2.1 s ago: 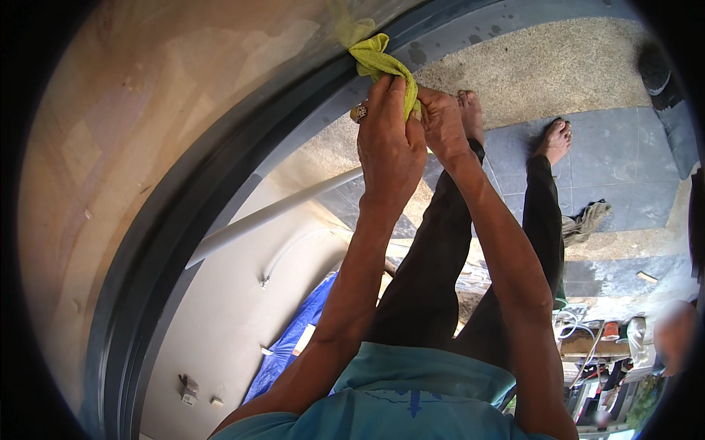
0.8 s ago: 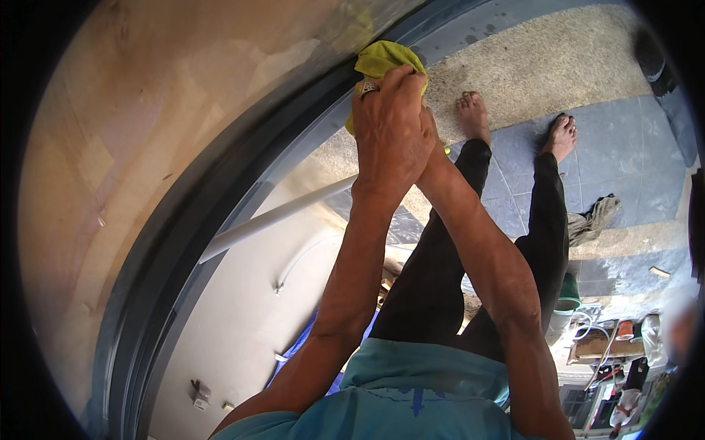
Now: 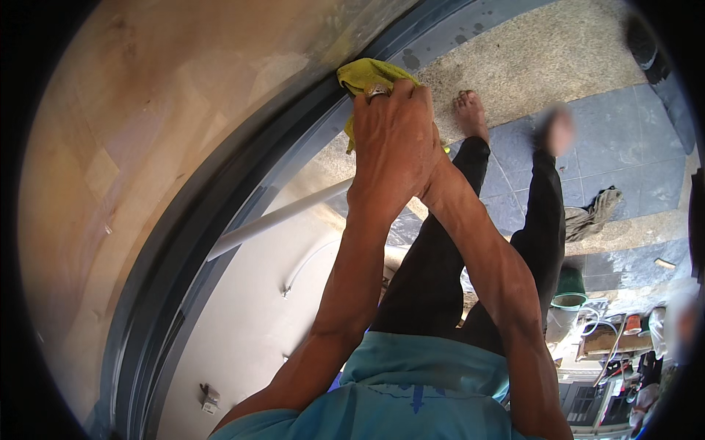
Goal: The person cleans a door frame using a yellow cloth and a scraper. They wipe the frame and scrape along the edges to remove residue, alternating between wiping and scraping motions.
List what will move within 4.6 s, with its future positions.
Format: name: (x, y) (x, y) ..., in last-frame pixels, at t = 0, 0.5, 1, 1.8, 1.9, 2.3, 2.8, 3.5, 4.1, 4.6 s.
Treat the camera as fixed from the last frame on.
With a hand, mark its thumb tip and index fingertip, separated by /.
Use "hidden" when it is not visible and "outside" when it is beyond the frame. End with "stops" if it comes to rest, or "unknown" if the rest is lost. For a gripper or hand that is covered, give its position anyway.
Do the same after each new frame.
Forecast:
yellow cloth: (372, 76) (321, 142) (400, 77) (401, 105) (409, 122) (394, 112) (379, 100) (374, 103) (378, 103) (398, 81)
metal scraper with red and black handle: hidden hidden hidden (432, 169) (436, 161) (429, 104) (405, 82) (400, 87) (405, 104) (427, 87)
left hand: (426, 114)/(424, 90) (395, 193)/(396, 145) (418, 134)/(425, 97) (410, 151)/(412, 117) (408, 151)/(403, 114) (384, 137)/(371, 99) (374, 119)/(360, 97) (360, 120)/(342, 97) (377, 122)/(362, 95) (400, 105)/(385, 85)
right hand: (370, 126)/(363, 98) (367, 248)/(347, 212) (399, 121)/(399, 119) (418, 136)/(402, 131) (433, 140)/(416, 124) (443, 122)/(428, 92) (426, 109)/(398, 79) (424, 107)/(402, 84) (413, 107)/(389, 91) (442, 95)/(418, 73)

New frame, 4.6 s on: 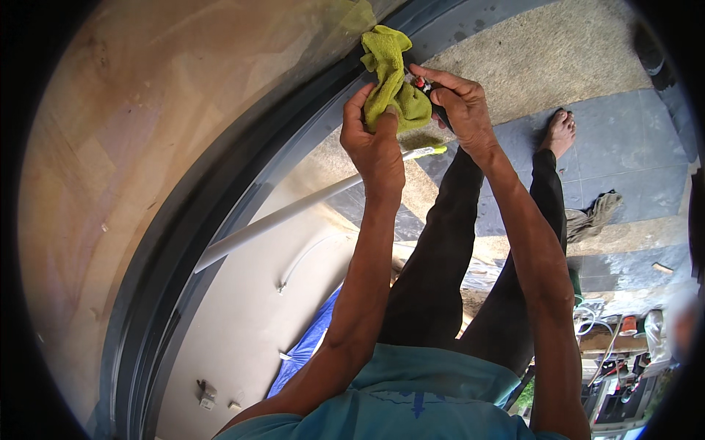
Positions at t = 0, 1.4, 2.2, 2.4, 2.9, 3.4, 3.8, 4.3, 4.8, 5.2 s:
yellow cloth: (391, 80) (529, 1) (437, 57) (454, 50) (446, 50) (500, 26) (446, 52) (481, 21) (505, 32) (573, 5)
metal scraper with red and black handle: (422, 86) (558, 11) (472, 20) (485, 7) (480, 12) outside (471, 25) (530, 6) (525, 30) (567, 20)
left hand: (392, 107)/(377, 84) (523, 20)/outside (427, 86)/(414, 67) (447, 68)/(433, 48) (433, 81)/(423, 57) (498, 45)/(483, 22) (435, 80)/(424, 57) (464, 50)/(450, 26) (492, 55)/(478, 28) (564, 14)/outside
right hand: (438, 95)/(413, 72) (561, 24)/outside (511, 43)/(483, 18) (528, 23)/(497, 1) (521, 29)/(494, 11) (560, 22)/outside (499, 59)/(479, 24) (555, 42)/(539, 5) (537, 67)/(532, 30) (562, 45)/(572, 14)

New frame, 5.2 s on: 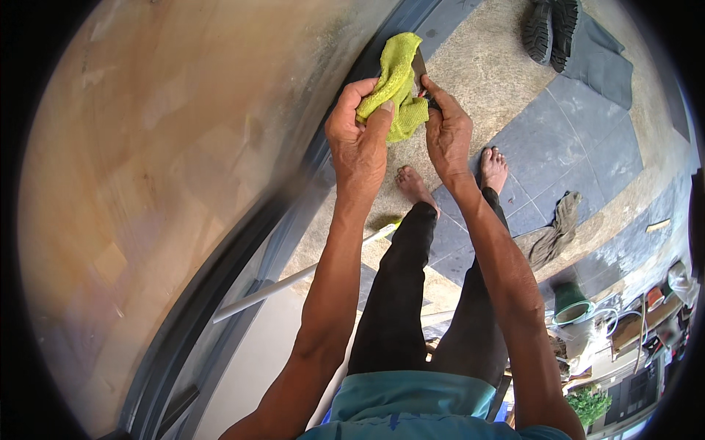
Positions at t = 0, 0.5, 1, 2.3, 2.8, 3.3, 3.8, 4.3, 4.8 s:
yellow cloth: (397, 88) (381, 98) (399, 39) outside (414, 17) (423, 16) (420, 18) (393, 45) (395, 54)
metal scraper with red and black handle: (424, 87) (398, 87) (459, 164) (465, 148) (477, 137) (483, 137) (489, 139) (483, 139) (479, 144)
left hand: (388, 103)/(381, 83) (379, 118)/(374, 104) (383, 50)/(384, 33) outside (386, 32)/(412, 8) (390, 21)/(413, 9) (386, 27)/(411, 10) (359, 57)/(384, 37) (363, 59)/(383, 43)
right hand: (428, 109)/(425, 79) (409, 123)/(399, 93) (459, 178)/(462, 146) (466, 162)/(463, 133) (478, 152)/(475, 122) (483, 152)/(481, 124) (488, 154)/(487, 126) (482, 155)/(479, 129) (480, 156)/(478, 130)

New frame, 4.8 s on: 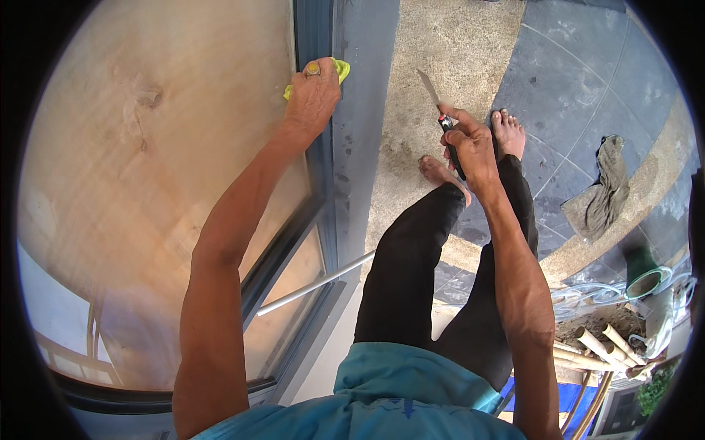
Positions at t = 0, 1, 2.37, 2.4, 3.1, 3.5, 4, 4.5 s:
yellow cloth: (340, 71) (322, 65) (335, 128) (335, 129) (338, 161) (343, 194) (365, 225) (342, 200)
metal scraper with red and black handle: (445, 121) (444, 114) (428, 125) (421, 129) (418, 129) (415, 136) (419, 140) (418, 144)
left hand: (317, 89)/(324, 69) (302, 83)/(301, 57) (322, 144)/(321, 116) (322, 144)/(321, 117) (325, 176)/(322, 152) (334, 210)/(330, 196) (354, 228)/(352, 223) (337, 209)/(330, 198)
right hand: (449, 134)/(442, 106) (446, 129)/(438, 101) (431, 140)/(419, 114) (428, 142)/(416, 116) (425, 143)/(413, 119) (422, 151)/(409, 127) (426, 152)/(412, 130) (425, 156)/(411, 135)

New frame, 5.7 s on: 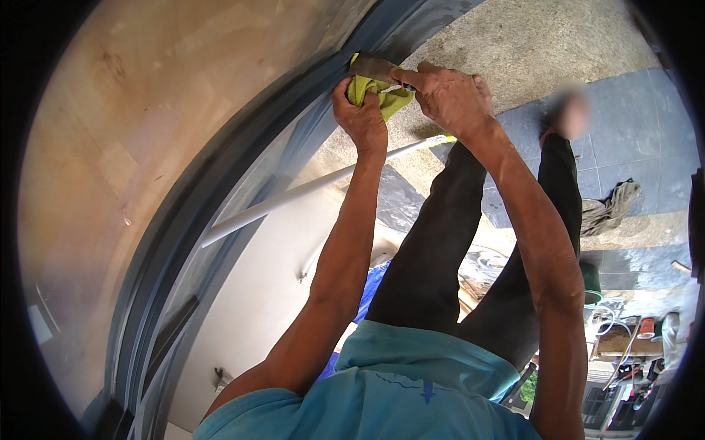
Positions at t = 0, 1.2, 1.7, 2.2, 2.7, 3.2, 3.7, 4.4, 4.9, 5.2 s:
yellow cloth: (381, 93) (389, 85) (392, 83) (383, 89) (397, 87) (403, 85) (389, 87) (379, 93) stops
metal scraper with red and black handle: (394, 75) (395, 66) (395, 65) (398, 86) (394, 63) (394, 55) (401, 63) (395, 83) (388, 96) (388, 99)
left hand: (373, 89)/(354, 76) (377, 77)/(358, 68) (385, 78)/(371, 67) (381, 85)/(368, 73) (388, 77)/(374, 63) (402, 81)/(389, 67) (397, 90)/(380, 70) (382, 99)/(370, 82) (383, 103)/(376, 86) (383, 98)/(372, 80)
right hand: (424, 90)/(399, 72) (425, 67)/(404, 61) (411, 66)/(393, 62) (409, 90)/(387, 78) (423, 63)/(402, 58) (410, 47)/(388, 47) (415, 61)/(389, 61) (414, 88)/(389, 80) (399, 104)/(384, 91) (402, 105)/(385, 88)

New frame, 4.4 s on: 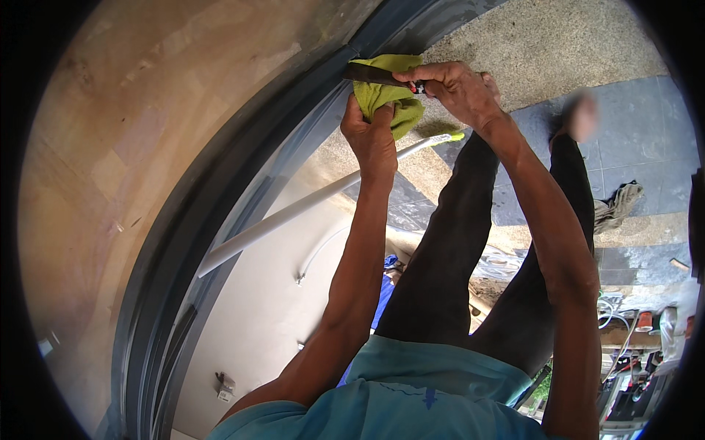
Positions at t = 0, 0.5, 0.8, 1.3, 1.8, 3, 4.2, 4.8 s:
yellow cloth: (389, 93) (388, 89) (386, 88) (384, 82) (380, 86) (376, 83) (384, 90) (392, 79)
metal scraper with red and black handle: (405, 82) (397, 96) (397, 99) (393, 104) (385, 107) (383, 109) (397, 100) (407, 89)
left hand: (392, 101)/(379, 80) (392, 104)/(383, 85) (391, 98)/(380, 78) (377, 99)/(372, 81) (368, 104)/(367, 82) (363, 86)/(365, 77) (379, 93)/(373, 79) (394, 81)/(388, 61)
right hand: (426, 89)/(398, 79) (409, 105)/(392, 90) (411, 105)/(393, 87) (405, 111)/(385, 94) (395, 108)/(380, 105) (394, 114)/(376, 105) (404, 100)/(389, 98) (420, 96)/(403, 83)

